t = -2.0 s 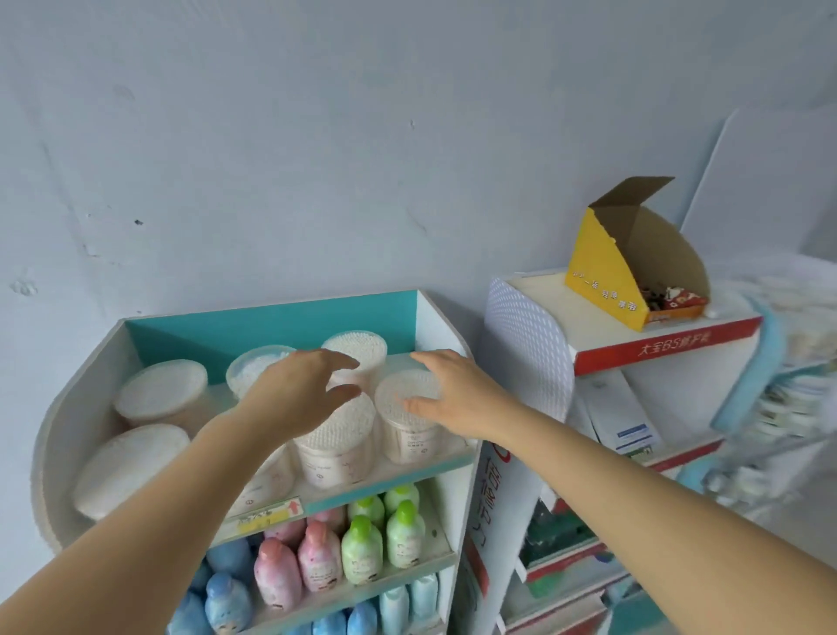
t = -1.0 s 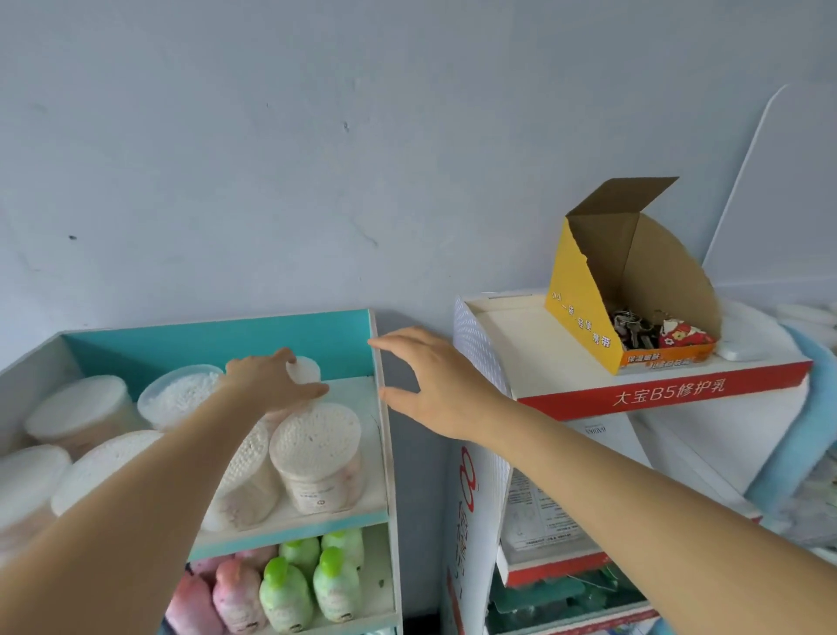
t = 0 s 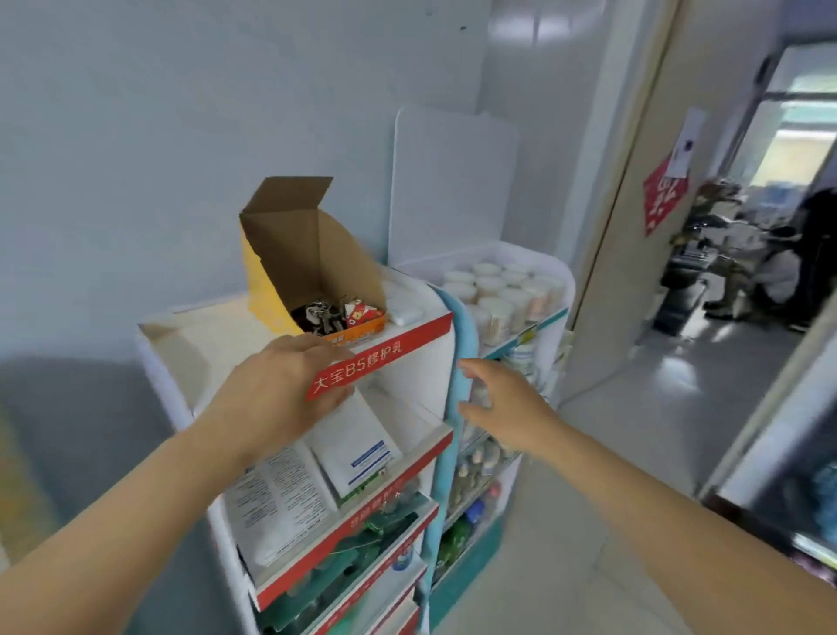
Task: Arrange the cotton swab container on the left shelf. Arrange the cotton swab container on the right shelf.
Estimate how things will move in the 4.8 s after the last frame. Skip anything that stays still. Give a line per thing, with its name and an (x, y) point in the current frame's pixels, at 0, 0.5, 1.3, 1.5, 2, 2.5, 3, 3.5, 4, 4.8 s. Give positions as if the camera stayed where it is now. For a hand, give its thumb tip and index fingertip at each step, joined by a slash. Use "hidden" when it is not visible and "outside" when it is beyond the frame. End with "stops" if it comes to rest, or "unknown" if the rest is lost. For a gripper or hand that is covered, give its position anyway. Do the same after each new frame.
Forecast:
clear cotton swab container: hidden (499, 316) (472, 328) (475, 326) (484, 327) (488, 333) stops
clear cotton swab container: hidden (524, 306) (498, 314) stops
clear cotton swab container: hidden (497, 310) (497, 310) (497, 310) (485, 324) (490, 321) (495, 318) (497, 320) (505, 316) (520, 307)
left hand: (352, 386)/(355, 345) (498, 318)/(492, 295) (485, 328)/(467, 304) (486, 330)/(472, 306) (505, 330)/(472, 297) (516, 311)/(490, 296) stops
right hand: (454, 403)/(453, 357) (551, 347)/(543, 318) (498, 324)/(473, 293) (501, 324)/(471, 296) (523, 304)/(492, 279) (529, 308)/(493, 286) (521, 307)/(491, 278) (520, 315)/(486, 287) (518, 312)/(488, 282) (544, 297)/(512, 267)

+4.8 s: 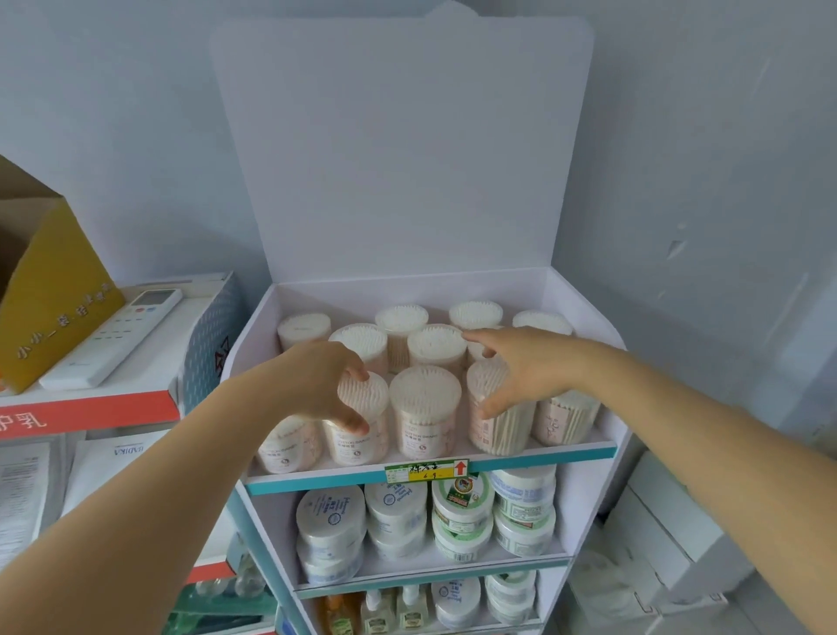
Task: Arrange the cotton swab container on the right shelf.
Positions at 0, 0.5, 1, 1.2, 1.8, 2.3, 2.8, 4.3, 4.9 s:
clear cotton swab container: (568, 410) (568, 410) (568, 410) (568, 410) (568, 410) (568, 410) (568, 406) (549, 399) (549, 399)
left hand: (370, 427)/(371, 372) (370, 430)/(370, 374) (371, 428)/(371, 373) (370, 430)/(370, 374) (369, 430)/(369, 374) (370, 429)/(369, 374) (369, 431)/(370, 373) (350, 308)/(365, 293) (311, 329)/(312, 302)
right hand: (471, 413)/(459, 327) (502, 426)/(446, 333) (453, 413)/(470, 342) (465, 409)/(472, 354) (482, 416)/(467, 373) (517, 417)/(453, 372) (522, 409)/(465, 338) (442, 335)/(433, 293) (339, 369)/(337, 325)

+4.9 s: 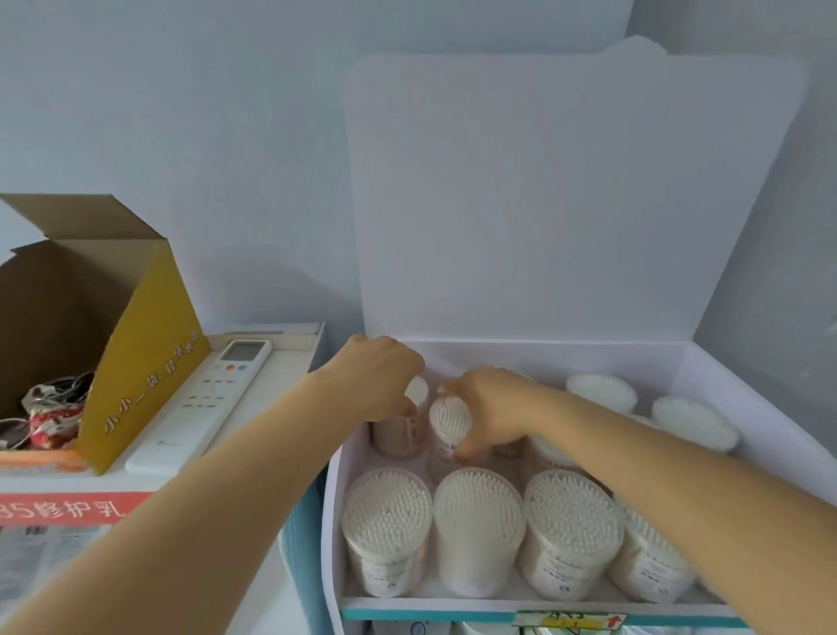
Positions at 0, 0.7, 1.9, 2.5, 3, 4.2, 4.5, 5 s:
clear cotton swab container: (399, 418) (401, 422) (442, 312) (468, 319) (432, 405) (450, 458) stops
clear cotton swab container: (452, 431) (473, 412) (487, 445) stops
clear cotton swab container: (552, 453) (552, 453) (552, 453) (552, 453) (552, 453) (564, 443) (562, 439) (570, 430)
left hand: (416, 403)/(414, 366) (372, 420)/(422, 383) (436, 358)/(392, 326) (420, 320)/(408, 312) (392, 379)/(391, 333) (539, 427)/(521, 383) (538, 393)/(503, 369) (532, 400)/(498, 388)
right hand: (449, 457)/(438, 394) (466, 413)/(450, 350) (427, 310)/(417, 282) (451, 281)/(441, 296) (378, 366)/(420, 348) (539, 456)/(538, 390) (544, 442)/(541, 386) (531, 396)/(564, 389)

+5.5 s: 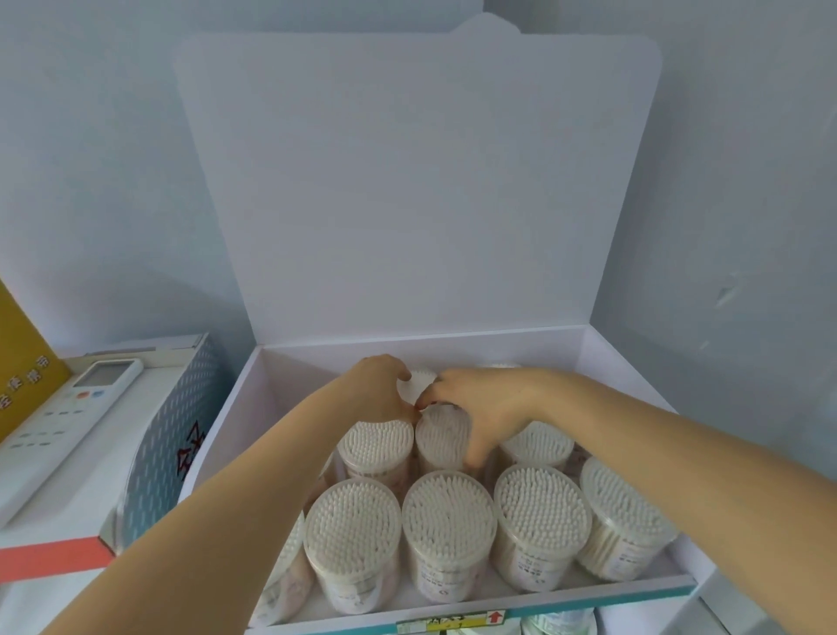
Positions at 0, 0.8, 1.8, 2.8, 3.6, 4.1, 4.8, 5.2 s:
clear cotton swab container: (416, 391) (416, 391) (370, 342) (415, 371) (425, 380) (432, 386) stops
clear cotton swab container: (449, 440) (457, 442) (456, 443) (456, 443) (532, 436) (538, 429) (533, 449) (533, 449)
left hand: (425, 415)/(410, 368) (402, 403)/(401, 379) (382, 304)/(351, 323) (378, 452)/(377, 388) (484, 447)/(482, 387) (486, 459)/(496, 402) (478, 415)/(485, 387) (465, 424)/(472, 401)
right hand: (459, 468)/(412, 400) (449, 441)/(433, 406) (419, 326)/(394, 282) (389, 374)/(433, 324) (515, 457)/(522, 391) (509, 403)/(544, 393) (566, 402)/(554, 366) (590, 439)/(541, 381)

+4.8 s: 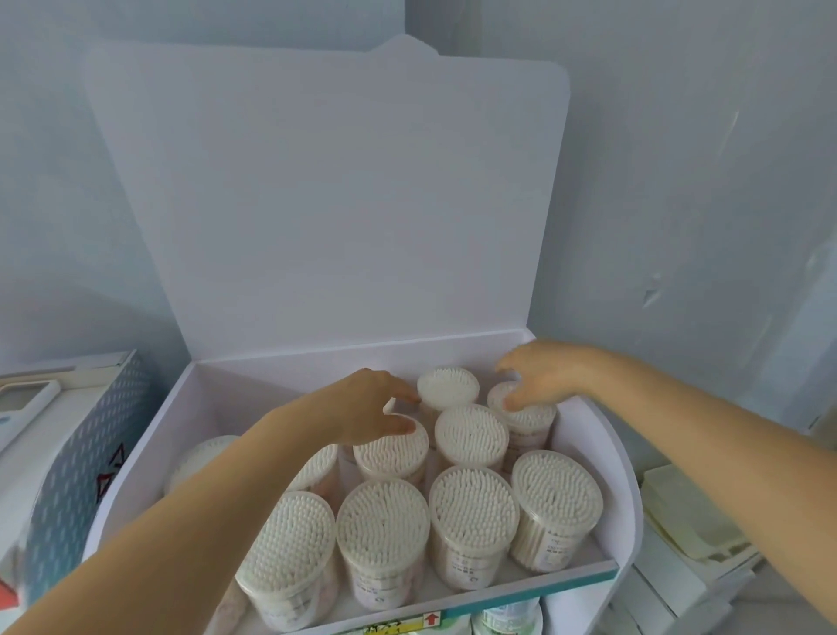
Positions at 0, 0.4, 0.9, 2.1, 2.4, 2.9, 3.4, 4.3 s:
clear cotton swab container: (373, 394) (373, 394) (373, 394) (361, 367) (387, 411) (375, 408) (374, 410) (386, 411)
clear cotton swab container: (447, 394) (447, 394) (447, 394) (469, 392) (476, 407) (468, 396) (482, 403) (475, 411)
left hand: (417, 421)/(426, 393) (403, 430)/(413, 407) (383, 442)/(386, 413) (388, 340)/(335, 344) (422, 375)/(367, 370) (416, 375)/(361, 339) (413, 375)/(357, 343) (420, 357)/(354, 370)
right hand: (502, 404)/(493, 369) (524, 438)/(482, 384) (505, 410)/(476, 378) (436, 396)/(438, 314) (443, 391)/(453, 331) (486, 421)/(428, 344) (476, 417)/(431, 349) (430, 399)/(404, 315)

